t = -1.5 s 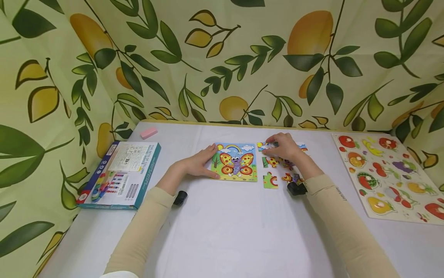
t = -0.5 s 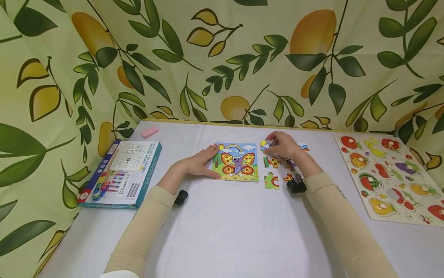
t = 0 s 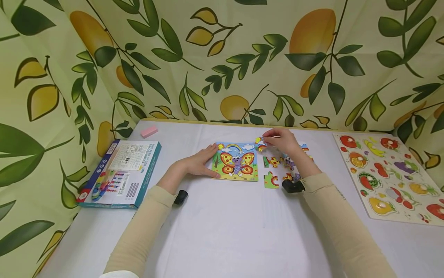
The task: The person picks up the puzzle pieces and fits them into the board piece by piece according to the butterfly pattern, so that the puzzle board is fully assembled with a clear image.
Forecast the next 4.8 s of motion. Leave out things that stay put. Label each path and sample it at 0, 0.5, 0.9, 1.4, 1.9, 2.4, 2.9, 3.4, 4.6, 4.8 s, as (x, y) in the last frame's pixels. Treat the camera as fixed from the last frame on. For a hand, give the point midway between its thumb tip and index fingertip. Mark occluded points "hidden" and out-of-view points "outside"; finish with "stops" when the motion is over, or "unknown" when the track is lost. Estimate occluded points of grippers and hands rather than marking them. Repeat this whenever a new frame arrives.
sun corner puzzle piece: (261, 144) (241, 147) (225, 149) (223, 148) stops
right hand: (266, 138) (247, 141) (232, 144) (227, 145) (228, 145) (228, 150) (228, 150) (229, 149) (284, 137) (289, 142)

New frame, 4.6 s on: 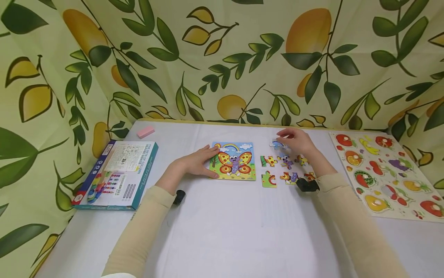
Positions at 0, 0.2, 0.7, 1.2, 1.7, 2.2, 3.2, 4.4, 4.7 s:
rainbow puzzle piece: (277, 144) (277, 144) (277, 145) (276, 143) (254, 142) (233, 149) stops
right hand: (281, 137) (286, 141) (286, 144) (287, 140) (264, 137) (244, 143) (239, 145) stops

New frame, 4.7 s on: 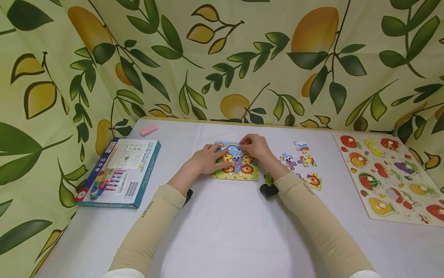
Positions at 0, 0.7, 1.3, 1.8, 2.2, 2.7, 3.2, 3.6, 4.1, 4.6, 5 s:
cloud corner puzzle piece: (301, 147) (301, 147) (301, 147) (300, 145) (302, 146) (304, 145) (294, 134) (265, 141) (249, 148) stops
left hand: (232, 157) (234, 157) (234, 158) (234, 158) (234, 158) (233, 158) (234, 158) (234, 158) (235, 158) (238, 158) (244, 160)
right hand: (242, 146) (243, 146) (269, 137) (304, 144) (307, 146) (309, 145) (297, 133) (269, 136) (254, 144) stops

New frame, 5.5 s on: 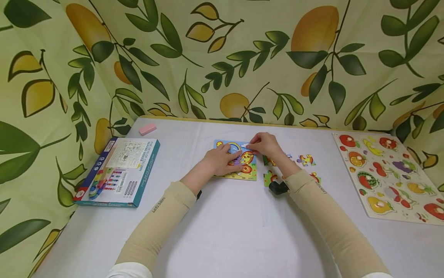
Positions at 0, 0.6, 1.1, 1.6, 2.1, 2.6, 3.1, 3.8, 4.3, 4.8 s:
green and yellow wing puzzle piece: (268, 161) (268, 161) (268, 161) (268, 161) (268, 161) (268, 161) (272, 160) (268, 156) (237, 153) (224, 154)
right hand: (252, 146) (253, 146) (253, 145) (254, 146) (254, 146) (270, 152) (277, 161) (277, 154) (244, 150) (232, 151)

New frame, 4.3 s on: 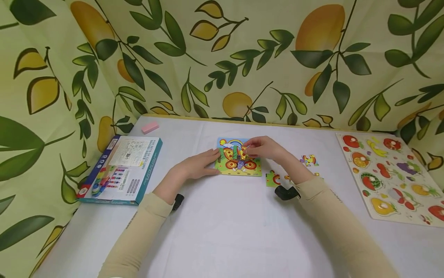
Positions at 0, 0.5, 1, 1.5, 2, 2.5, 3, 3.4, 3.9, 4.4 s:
green and yellow wing puzzle piece: (240, 152) (227, 154) stops
right hand: (246, 149) (234, 150) (232, 150) (232, 150) (233, 151) (234, 150) (234, 150) (235, 149) (274, 151) (293, 160)

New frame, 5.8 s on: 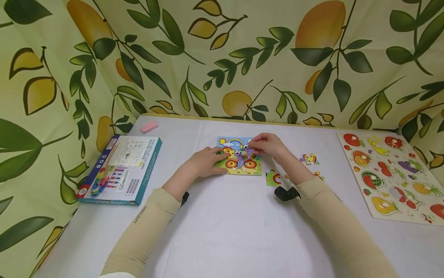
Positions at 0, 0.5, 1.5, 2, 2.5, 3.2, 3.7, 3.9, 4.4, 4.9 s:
purple butterfly face puzzle piece: (247, 151) (239, 156) stops
right hand: (254, 143) (244, 148) (245, 151) (245, 151) (244, 151) (245, 151) (245, 149) (246, 150) (255, 148) (313, 157)

